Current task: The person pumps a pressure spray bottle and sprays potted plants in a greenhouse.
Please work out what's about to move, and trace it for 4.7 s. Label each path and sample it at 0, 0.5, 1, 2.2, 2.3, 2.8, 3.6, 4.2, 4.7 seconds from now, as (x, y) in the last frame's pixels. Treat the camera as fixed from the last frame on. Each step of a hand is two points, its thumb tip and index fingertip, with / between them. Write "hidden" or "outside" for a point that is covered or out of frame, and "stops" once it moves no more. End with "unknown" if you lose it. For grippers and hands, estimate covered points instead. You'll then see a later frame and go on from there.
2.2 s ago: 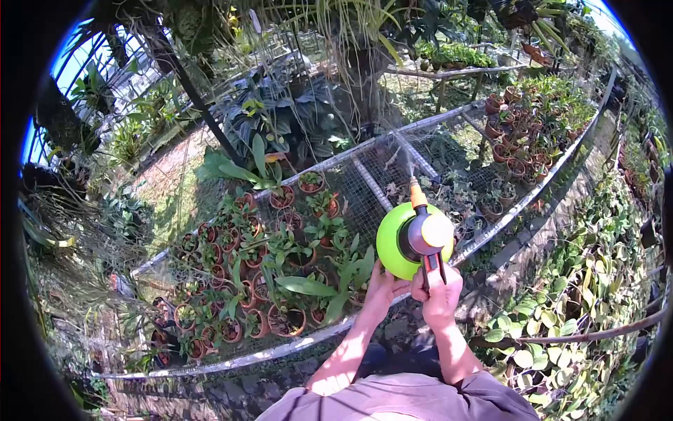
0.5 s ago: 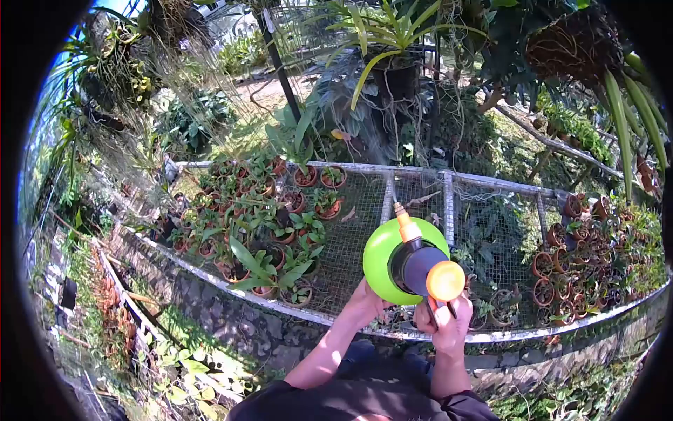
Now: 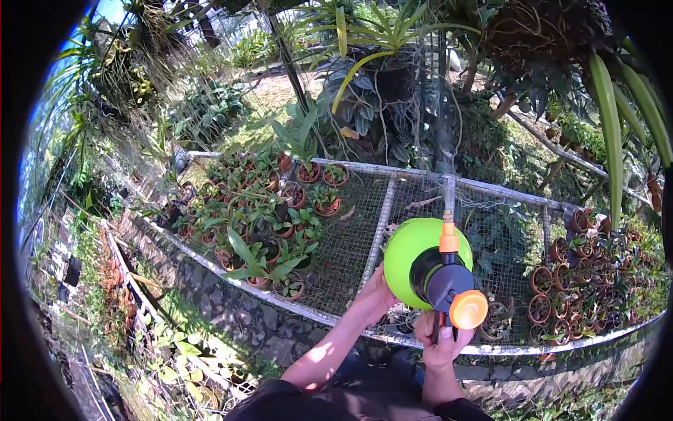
green pressure spray bottle: (430, 267) (397, 209) (375, 180) (270, 151) (269, 144) (261, 125) (260, 107) (277, 110) (297, 154)
left hand: (387, 277)/(396, 259) (352, 224)/(355, 209) (331, 197)/(339, 178) (258, 167)/(273, 153) (254, 159)/(269, 145) (248, 142)/(268, 129) (250, 127)/(270, 116) (267, 145)/(286, 139) (290, 192)/(315, 187)
right hand: (437, 329)/(435, 312) (425, 286)/(410, 286) (399, 265)/(381, 235) (237, 195)/(246, 195) (229, 188)/(245, 201) (226, 164)/(242, 184) (217, 149)/(230, 164) (249, 125)/(259, 148) (294, 153)/(293, 173)

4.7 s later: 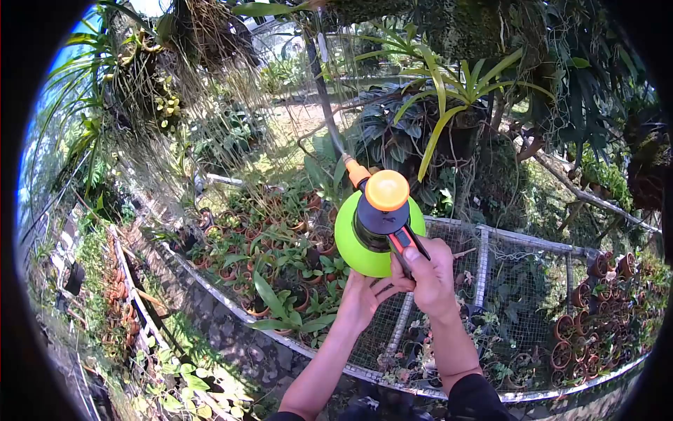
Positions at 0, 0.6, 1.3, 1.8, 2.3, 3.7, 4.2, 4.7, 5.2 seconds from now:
green pressure spray bottle: (380, 229) (418, 234) (496, 286) (446, 267) (401, 262) (403, 304) (511, 380) outside hidden
left hand: (356, 265)/(380, 257) (379, 263)/(386, 247) (449, 280)/(458, 266) (413, 258)/(428, 249) (401, 258)/(419, 259) (379, 293)/(402, 288) (444, 352)/(474, 339) (446, 355)/(494, 347) (317, 315)/(416, 307)
right hand: (407, 250)/(400, 271) (465, 288)/(443, 297) (474, 365)/(465, 359) (381, 332)/(386, 319) (295, 292)/(310, 284) (310, 407)/(320, 391) outside unknown

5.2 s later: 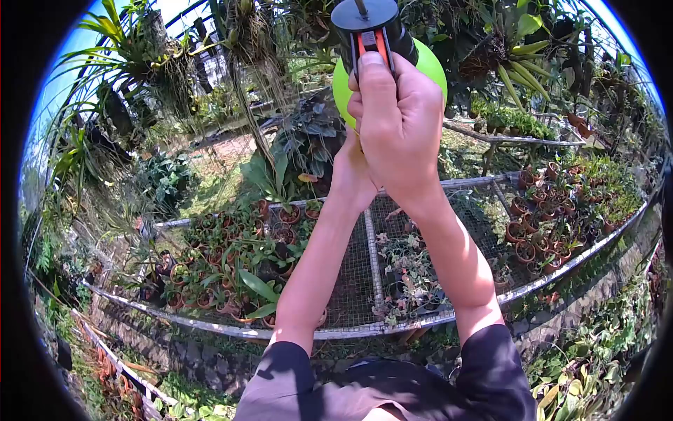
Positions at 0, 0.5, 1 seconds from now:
green pressure spray bottle: (386, 76) (374, 155) (418, 181)
left hand: (350, 124)/(379, 114) (356, 185)/(377, 178) (385, 196)/(407, 196)
right hand: (368, 63)/(358, 93) (342, 162)/(344, 179) (425, 187)/(415, 199)

